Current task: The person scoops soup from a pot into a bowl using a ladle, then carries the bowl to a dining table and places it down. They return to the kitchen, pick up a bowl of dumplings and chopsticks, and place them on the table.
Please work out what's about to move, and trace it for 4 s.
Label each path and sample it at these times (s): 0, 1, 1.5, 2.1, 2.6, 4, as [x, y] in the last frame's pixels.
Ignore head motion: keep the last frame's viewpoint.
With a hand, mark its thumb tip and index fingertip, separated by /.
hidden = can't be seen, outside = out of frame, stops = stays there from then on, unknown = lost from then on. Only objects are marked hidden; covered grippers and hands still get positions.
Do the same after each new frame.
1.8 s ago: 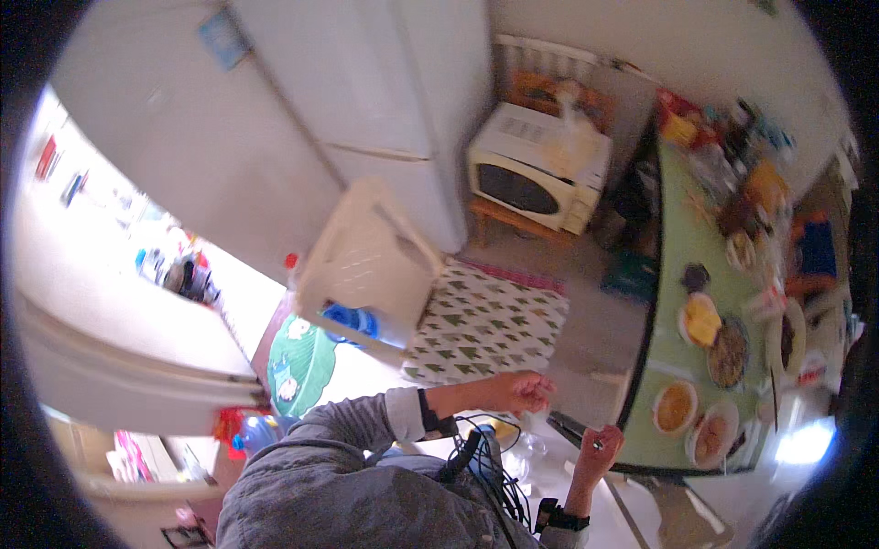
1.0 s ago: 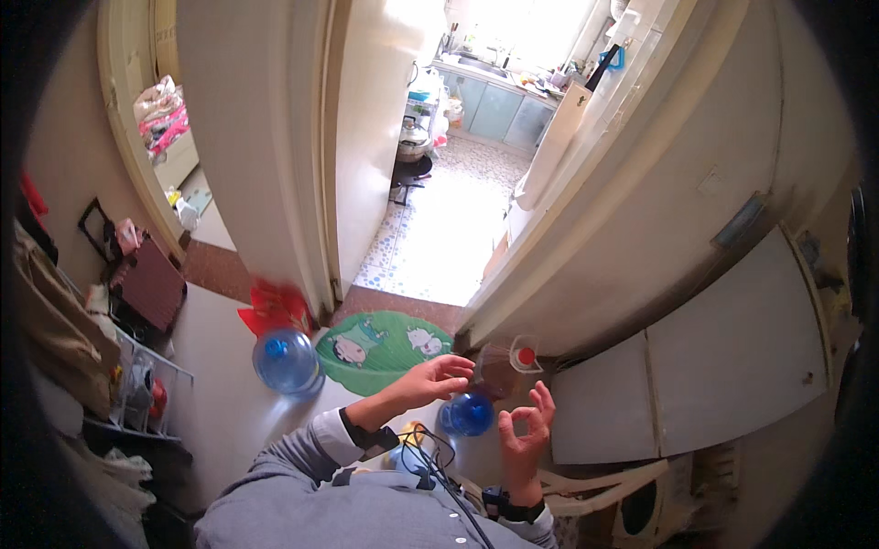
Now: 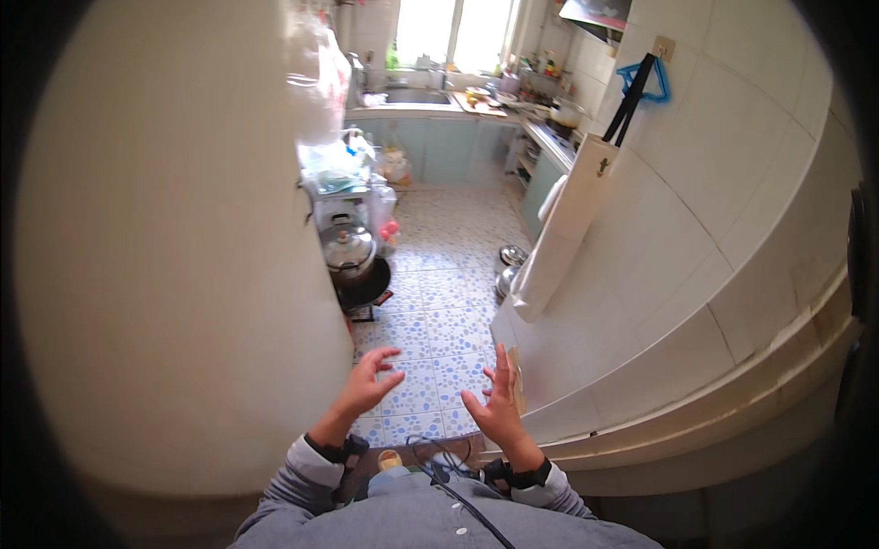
pink hand towel: hidden [620, 111] [611, 114] [630, 111] stops
left hand: [404, 374]/[401, 353] [592, 140]/[598, 116] [582, 85]/[599, 91] [592, 86]/[605, 88] [610, 102]/[620, 99] [608, 91]/[615, 101]
right hand: [465, 398]/[503, 350] [529, 177]/[542, 166] [582, 108]/[596, 104] [604, 98]/[619, 100] stops

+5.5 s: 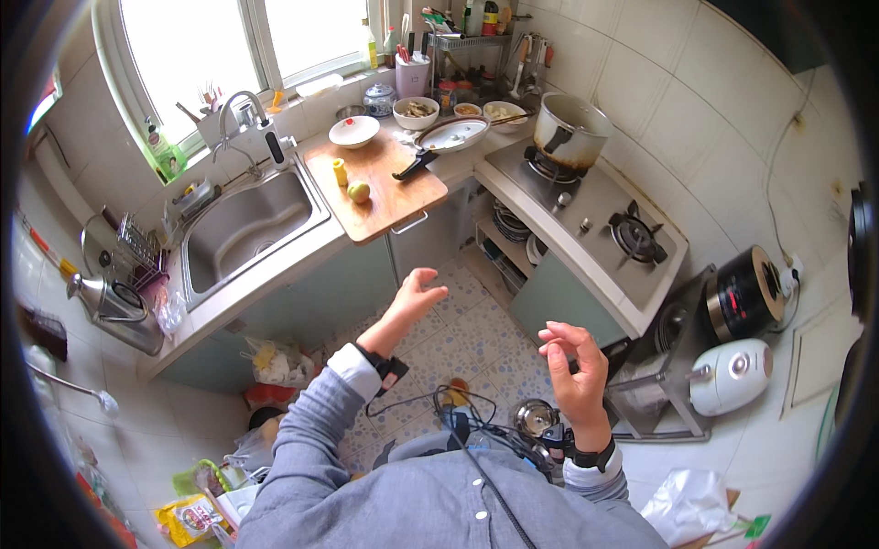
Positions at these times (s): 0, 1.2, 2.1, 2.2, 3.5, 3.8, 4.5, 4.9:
pressure cooker lid with black handle: [452, 135] [455, 135] [202, 149] [201, 152] [504, 43] [585, 52] [579, 109] [579, 115]
left hand: [445, 291]/[433, 274] [421, 189]/[413, 183] [237, 203]/[239, 209] [231, 202]/[234, 209] [534, 131]/[538, 120] [569, 158]/[584, 145] [473, 164]/[478, 162] [469, 165]/[474, 160]
right hand: [553, 350]/[553, 328] [531, 192]/[529, 185] [469, 177]/[461, 174] [469, 177]/[460, 174] [510, 96]/[528, 93] [604, 99]/[611, 102] [596, 144]/[611, 144] [595, 152]/[608, 150]

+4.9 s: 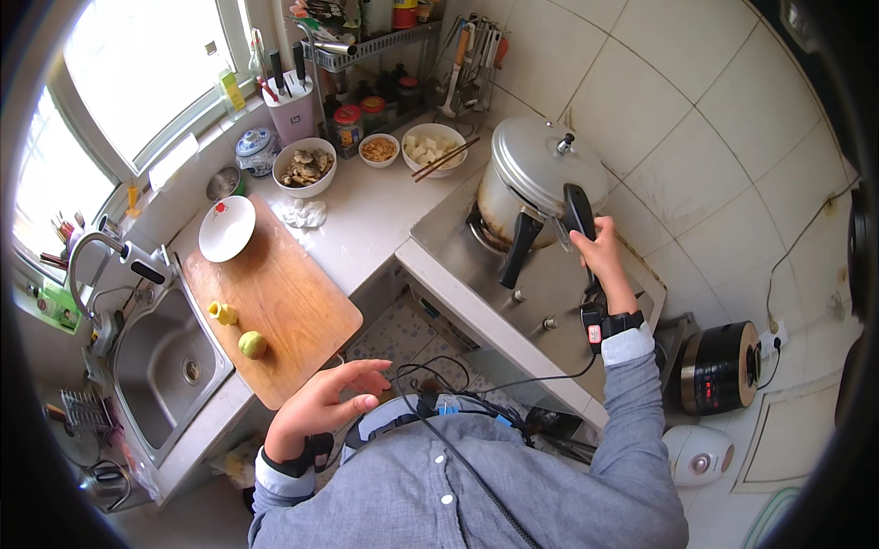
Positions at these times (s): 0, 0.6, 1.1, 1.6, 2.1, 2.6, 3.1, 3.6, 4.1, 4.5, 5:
pair of brown wooden chopsticks: [446, 158] [446, 158] [446, 158] [446, 158] [446, 158] [435, 156] [226, 262] [164, 344] [160, 354] [156, 362] [176, 333]
white bowl of tofu cubes: [433, 150] [433, 150] [433, 150] [433, 150] [433, 150] [433, 150] [433, 150] [440, 147] [441, 150] [416, 173] [355, 292]
left hand: [380, 402]/[387, 365] [385, 414]/[391, 376] [380, 419]/[391, 381] [343, 429]/[356, 392] [322, 399]/[328, 370] [322, 346]/[328, 318] [248, 287]/[256, 278] [182, 373]/[191, 368] unknown
right hand: [572, 232]/[591, 224] [568, 230]/[590, 221] [595, 227]/[625, 208] [384, 215]/[388, 219] [431, 167]/[427, 179] [416, 178]/[410, 178] [310, 285]/[304, 294] [445, 164]/[440, 170] [444, 167]/[443, 167] [425, 199]/[425, 197] [389, 336]/[400, 317]

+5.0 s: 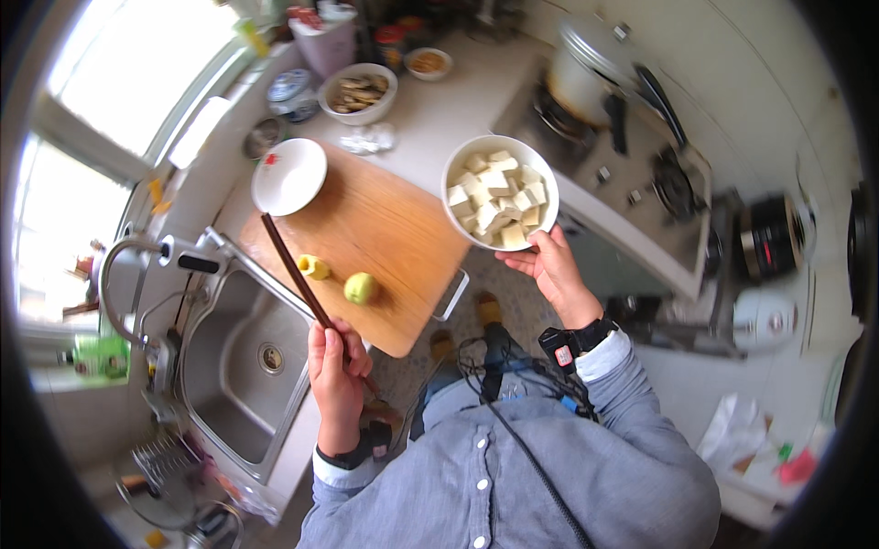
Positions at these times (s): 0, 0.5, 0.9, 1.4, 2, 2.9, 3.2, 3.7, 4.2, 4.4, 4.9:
pair of brown wooden chopsticks: [313, 302] [576, 357] [682, 486] [673, 544] outside outside [728, 546] [755, 513] [771, 495] [777, 488] [789, 470]
white bowl of tofu cubes: [500, 192] [637, 396] [652, 528] outside outside outside outside [732, 538] [749, 524] [758, 514] hidden
left hand: [329, 330]/[341, 326] [552, 350]/[555, 356] [668, 485]/[665, 487] [667, 539]/[663, 540] outside outside [723, 548]/[722, 547] [752, 514]/[750, 515] [770, 496]/[767, 498] [776, 489]/[774, 489] [789, 470]/[787, 471]
right hand: [532, 234]/[530, 215] [620, 427]/[636, 403] [612, 534]/[625, 523] outside outside outside outside [721, 546]/[720, 543] [741, 531]/[739, 529] [751, 521]/[750, 520] [774, 499]/[775, 495]

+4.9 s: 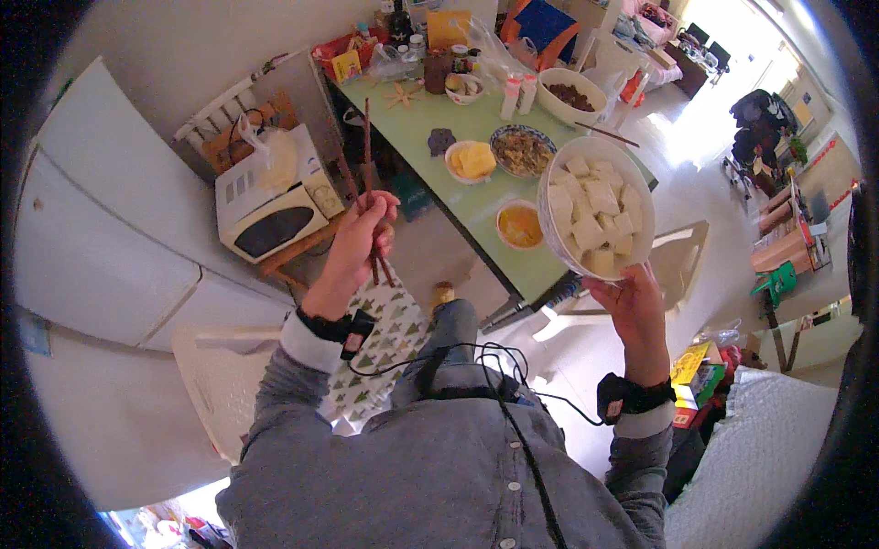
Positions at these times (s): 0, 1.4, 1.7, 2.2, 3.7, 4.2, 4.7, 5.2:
pair of brown wooden chopsticks: [368, 200] [386, 125] [385, 125] [386, 125] [461, 109] [547, 206] [525, 209] [520, 201]
white bowl of tofu cubes: [596, 209] [460, 122] [463, 126] [468, 127] [474, 112] stops
small bowl of raw egg: [521, 225] [521, 225] [521, 225] [521, 225] [521, 225] [516, 244] [512, 241] [507, 220]
left hand: [378, 198]/[389, 204] [394, 127]/[402, 135] [391, 128]/[399, 132] [392, 128]/[399, 132] [457, 133]/[466, 147] [494, 249]/[498, 243] [492, 246]/[496, 239] [488, 224]/[490, 222]
right hand: [624, 265]/[617, 242] [449, 141]/[458, 143] [451, 143]/[467, 147] [452, 143]/[468, 147] [449, 179]/[446, 186] [525, 280]/[515, 287] [509, 263]/[501, 272] [507, 249]/[496, 259]

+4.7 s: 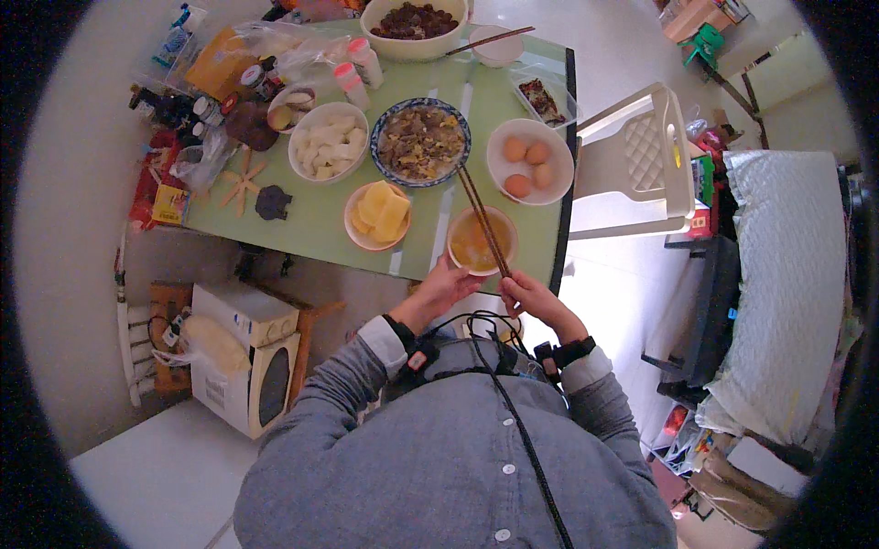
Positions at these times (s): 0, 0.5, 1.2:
pair of brown wooden chopsticks: [489, 236] [474, 225] [504, 278]
small bowl of raw egg: [481, 240] [459, 222] [488, 280]
left hand: [470, 267]/[463, 246] [448, 249]/[443, 235] [388, 352]/[317, 221]
right hand: [503, 280]/[500, 290] [489, 265]/[483, 276] [622, 268]/[634, 238]

